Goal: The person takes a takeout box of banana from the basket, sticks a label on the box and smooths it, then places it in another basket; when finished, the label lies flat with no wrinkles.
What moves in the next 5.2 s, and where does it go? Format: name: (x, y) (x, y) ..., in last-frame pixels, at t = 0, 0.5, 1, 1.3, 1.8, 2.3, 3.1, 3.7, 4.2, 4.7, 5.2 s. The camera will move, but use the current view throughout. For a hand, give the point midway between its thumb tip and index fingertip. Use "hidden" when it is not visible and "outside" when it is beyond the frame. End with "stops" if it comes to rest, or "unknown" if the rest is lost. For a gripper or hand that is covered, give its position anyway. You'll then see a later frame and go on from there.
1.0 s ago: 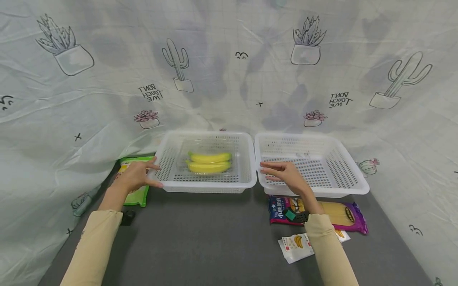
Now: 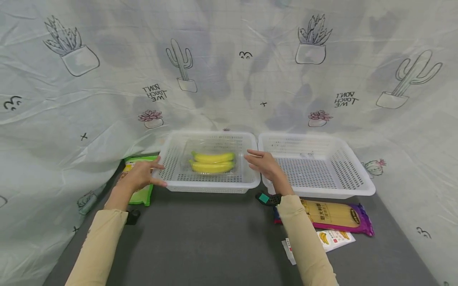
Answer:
clear plastic box of bananas: (213, 160) (213, 160) (213, 160) (213, 160) (211, 160) (210, 159) (213, 152) (215, 149) (215, 147) (218, 148) (220, 150)
right hand: (244, 154) (237, 152) (233, 156) (231, 160) (228, 159) (223, 160) (224, 159) (228, 155) (231, 155) (236, 156) (240, 159)

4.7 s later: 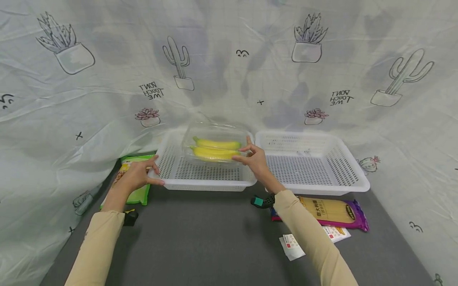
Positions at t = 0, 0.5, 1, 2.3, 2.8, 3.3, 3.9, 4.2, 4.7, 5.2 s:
clear plastic box of bananas: (215, 146) (217, 148) (219, 154) (220, 166) (223, 183) (219, 208) (217, 225) (217, 223) (205, 221) (192, 220)
right hand: (233, 154) (237, 157) (239, 164) (244, 180) (250, 202) (251, 230) (245, 249) (242, 246) (228, 244) (211, 241)

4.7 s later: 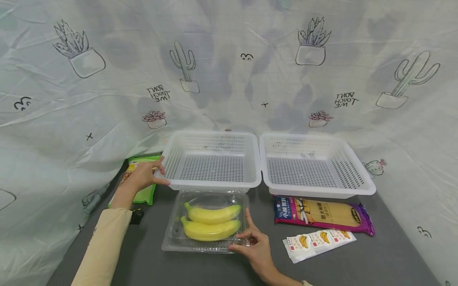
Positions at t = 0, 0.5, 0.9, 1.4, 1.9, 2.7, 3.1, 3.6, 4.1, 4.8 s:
clear plastic box of bananas: (209, 221) (196, 219) stops
left hand: (163, 182) (164, 181) (163, 182) (165, 181) (164, 177) (181, 200) (233, 222) (285, 246) stops
right hand: (231, 243) (214, 241) (214, 239) (213, 237) (222, 227) (283, 227) (305, 231) (309, 235) (307, 237) (303, 237)

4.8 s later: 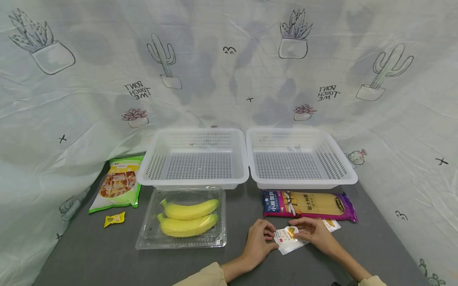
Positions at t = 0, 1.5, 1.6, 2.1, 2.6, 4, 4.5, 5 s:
white banana label sticker: (287, 234) (290, 233) (288, 234) (285, 234) (285, 238) (297, 219) (292, 217) (284, 209)
left hand: (277, 242) (277, 243) (278, 243) (276, 238) (278, 238) (194, 217) (150, 230) (152, 232)
right hand: (291, 230) (295, 232) (294, 233) (289, 234) (291, 240) (300, 221) (296, 219) (288, 211)

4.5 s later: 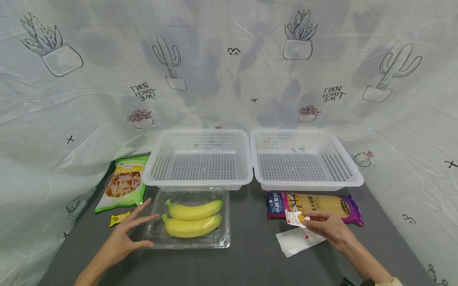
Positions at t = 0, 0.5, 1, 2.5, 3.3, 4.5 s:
white banana label sticker: (297, 218) (289, 211) (278, 204) (222, 197) (199, 206) (192, 211)
right hand: (300, 221) (292, 212) (282, 204) (226, 198) (201, 205) (187, 208)

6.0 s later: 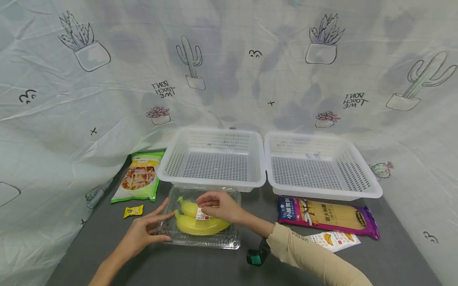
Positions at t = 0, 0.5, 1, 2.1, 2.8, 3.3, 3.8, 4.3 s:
clear plastic box of bananas: (201, 217) (201, 217) (201, 217) (201, 220) (208, 220) (218, 205) (227, 181) (238, 166)
white banana label sticker: (203, 212) (204, 205) (205, 209) (204, 212) (211, 209) (220, 192) (230, 170) (241, 156)
left hand: (170, 227) (170, 228) (170, 229) (171, 231) (175, 231) (185, 215) (196, 189) (209, 173)
right hand: (196, 208) (194, 222) (270, 199) (366, 197) stops

